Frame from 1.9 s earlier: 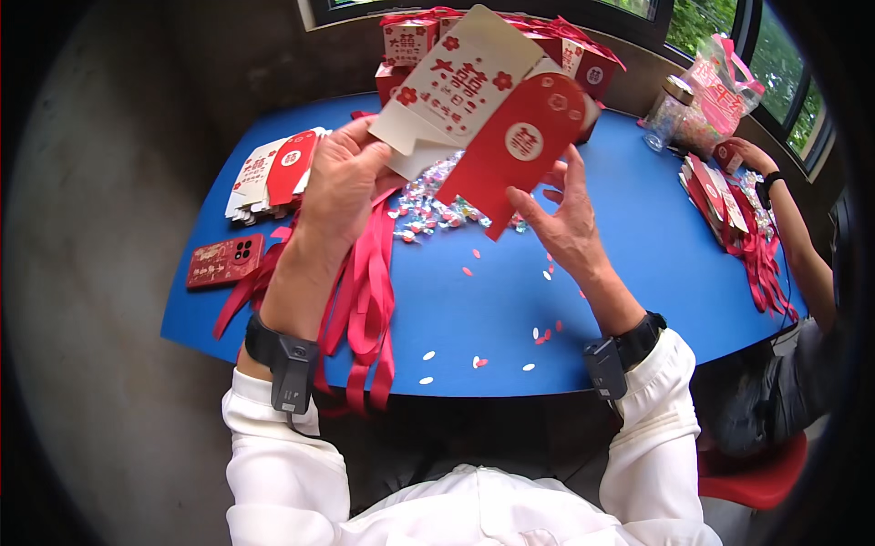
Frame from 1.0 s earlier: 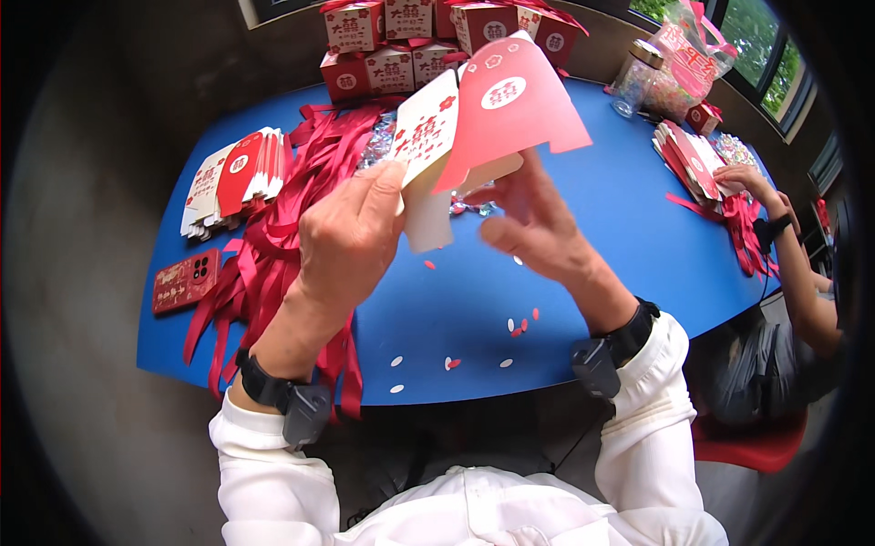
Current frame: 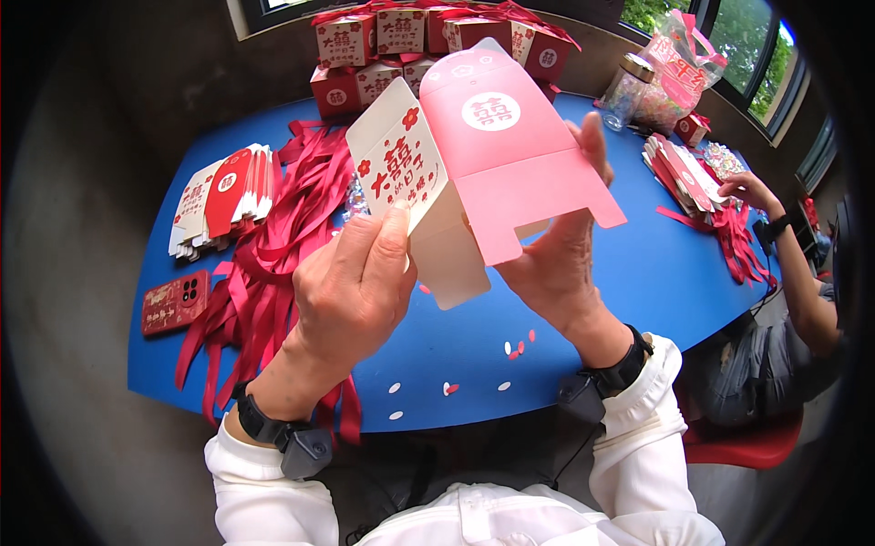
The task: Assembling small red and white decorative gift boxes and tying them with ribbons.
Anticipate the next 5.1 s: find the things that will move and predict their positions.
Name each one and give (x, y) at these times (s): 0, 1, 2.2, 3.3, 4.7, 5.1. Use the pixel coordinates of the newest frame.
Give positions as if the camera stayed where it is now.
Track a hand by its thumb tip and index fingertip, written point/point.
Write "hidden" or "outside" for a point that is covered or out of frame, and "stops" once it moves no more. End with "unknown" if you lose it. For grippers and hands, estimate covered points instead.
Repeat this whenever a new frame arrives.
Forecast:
red and white gift box: (472, 171) (471, 181) (436, 263) (442, 263) (454, 241) (457, 234)
left hand: (394, 241)/(397, 206) (484, 336)/(439, 175) (435, 316)/(423, 283) (362, 233)/(347, 234) (410, 244)/(391, 195) (443, 258)/(397, 169)
right hand: (456, 218)/(521, 136) (525, 223)/(538, 163) (500, 308)/(483, 271) (470, 336)/(503, 298) (455, 304)/(467, 215) (455, 308)/(456, 230)

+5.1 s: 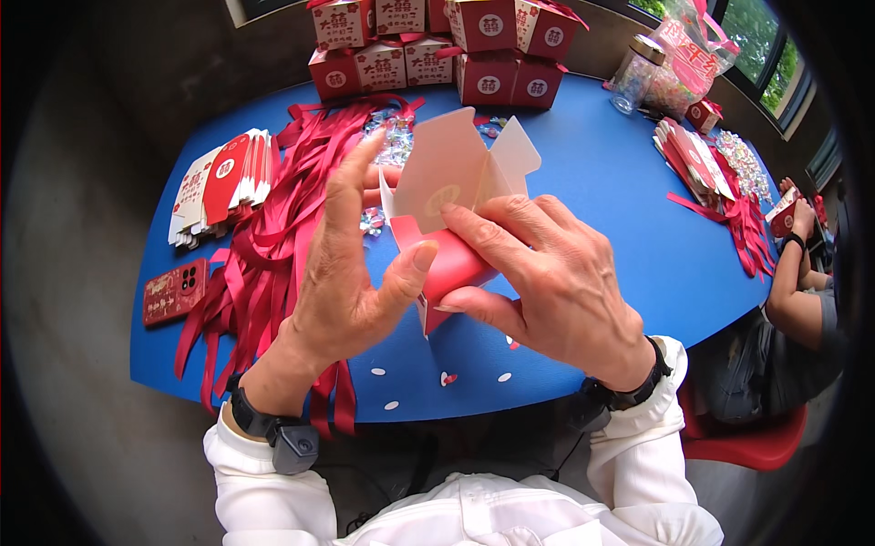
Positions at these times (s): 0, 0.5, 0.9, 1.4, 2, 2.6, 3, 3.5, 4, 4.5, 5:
red and white gift box: (448, 218) (474, 218) (485, 218) (470, 220) (462, 234) (456, 248) (460, 254) (454, 254) (459, 253) (464, 244) (462, 241)
left hand: (433, 245)/(382, 150) (450, 279)/(392, 160) (461, 321)/(443, 191) (467, 317)/(449, 226) (461, 338)/(424, 246) (465, 323)/(432, 179) (463, 315)/(438, 180) (454, 307)/(419, 176) (456, 309)/(415, 170) (455, 302)/(415, 169) (458, 290)/(423, 159)
right hand: (446, 299)/(448, 214) (469, 283)/(460, 237) (480, 284)/(474, 251) (474, 291)/(489, 275) (513, 246)/(547, 159) (480, 238)/(480, 165) (499, 230)/(479, 195) (501, 232)/(478, 216) (506, 226)/(479, 188) (532, 211)/(491, 165) (519, 196)/(479, 181)

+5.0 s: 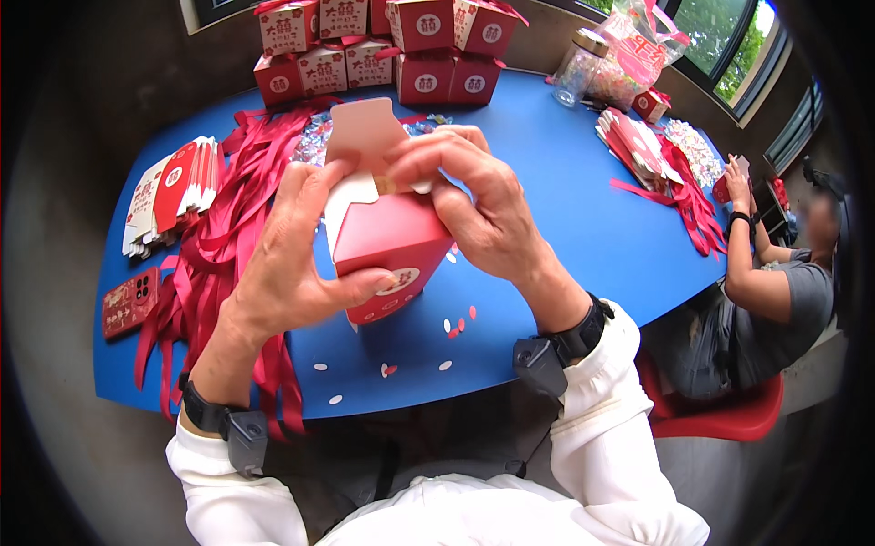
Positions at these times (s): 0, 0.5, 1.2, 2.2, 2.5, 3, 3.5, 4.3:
red and white gift box: (386, 232) (379, 235) (385, 235) (374, 245) (376, 248) (392, 259) (385, 262) (403, 265)
left hand: (386, 280)/(347, 157) (392, 285)/(361, 192) (395, 290)/(370, 211) (387, 307)/(364, 225) (387, 317)/(367, 228) (397, 353)/(383, 253) (395, 335)/(345, 181) (404, 352)/(389, 209)
right hand: (438, 186)/(398, 173) (407, 209)/(385, 191) (405, 263)/(371, 192) (380, 279)/(372, 160) (383, 283)/(363, 192) (486, 106)/(416, 121) (387, 217)/(356, 183) (402, 224)/(374, 189)

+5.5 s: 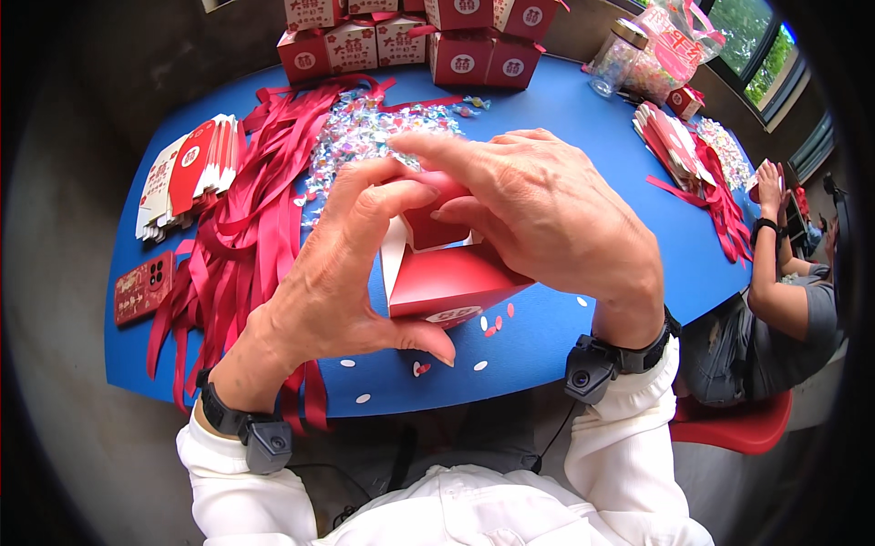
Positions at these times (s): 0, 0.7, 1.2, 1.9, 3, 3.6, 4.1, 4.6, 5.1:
red and white gift box: (448, 259) (382, 182) (385, 164) (446, 203) (437, 193) (418, 182) (404, 207) (392, 211) (390, 206)
left hand: (448, 361)/(439, 188) (401, 237)/(319, 107) (347, 211)/(280, 102) (439, 291)/(371, 133) (422, 261)/(317, 98) (414, 249)/(334, 114) (411, 230)/(352, 132) (392, 278)/(339, 103) (391, 294)/(329, 125)
right hand: (451, 210)/(413, 151) (504, 97)/(497, 115) (452, 181)/(421, 120) (428, 224)/(406, 166) (489, 208)/(466, 172) (463, 188)/(442, 170) (459, 181)/(448, 172) (469, 174)/(452, 155) (443, 181)/(448, 168)

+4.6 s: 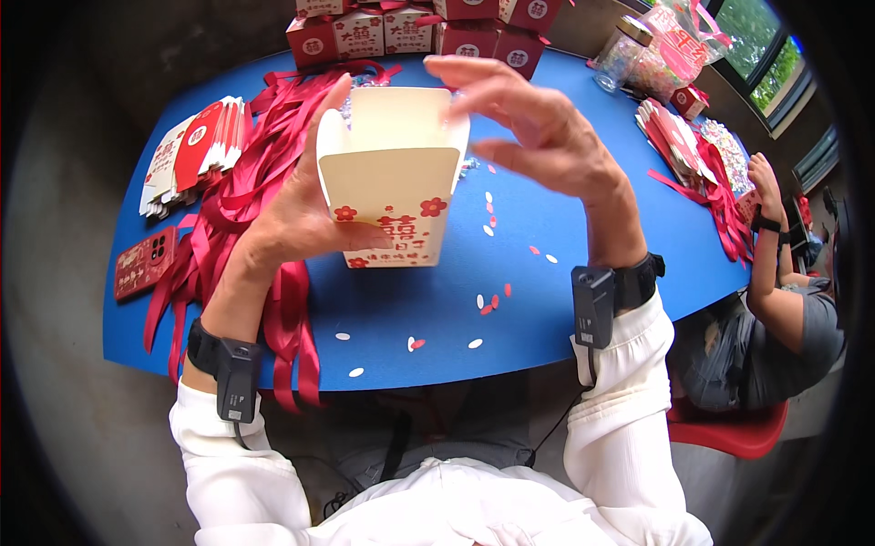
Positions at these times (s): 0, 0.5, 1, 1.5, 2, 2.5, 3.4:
left hand: (390, 246)/(346, 78) (388, 265)/(335, 98) (396, 256)/(359, 112) (395, 253)/(354, 116) (398, 250)/(356, 116) stops
right hand: (467, 144)/(451, 125) (444, 161)/(450, 149) (450, 115)/(456, 113) (452, 76)/(443, 75) (469, 95)/(470, 93) (445, 132)/(451, 128) (419, 109)/(412, 97)

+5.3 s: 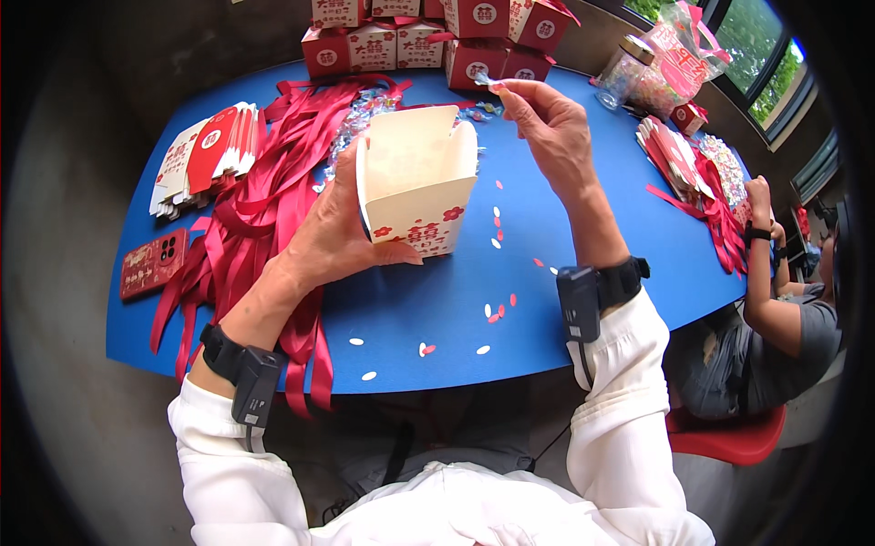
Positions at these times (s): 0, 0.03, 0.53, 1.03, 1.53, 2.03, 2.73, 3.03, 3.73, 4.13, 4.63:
right hand: (497, 100)/(492, 97) (492, 92)/(483, 88) (476, 170)/(470, 160) (462, 118)/(459, 103) (475, 163)/(479, 154) (488, 96)/(485, 101) (481, 146)/(489, 144) (471, 99)/(469, 98) (464, 152)/(474, 145) (466, 148)/(479, 145) (500, 83)/(500, 102)

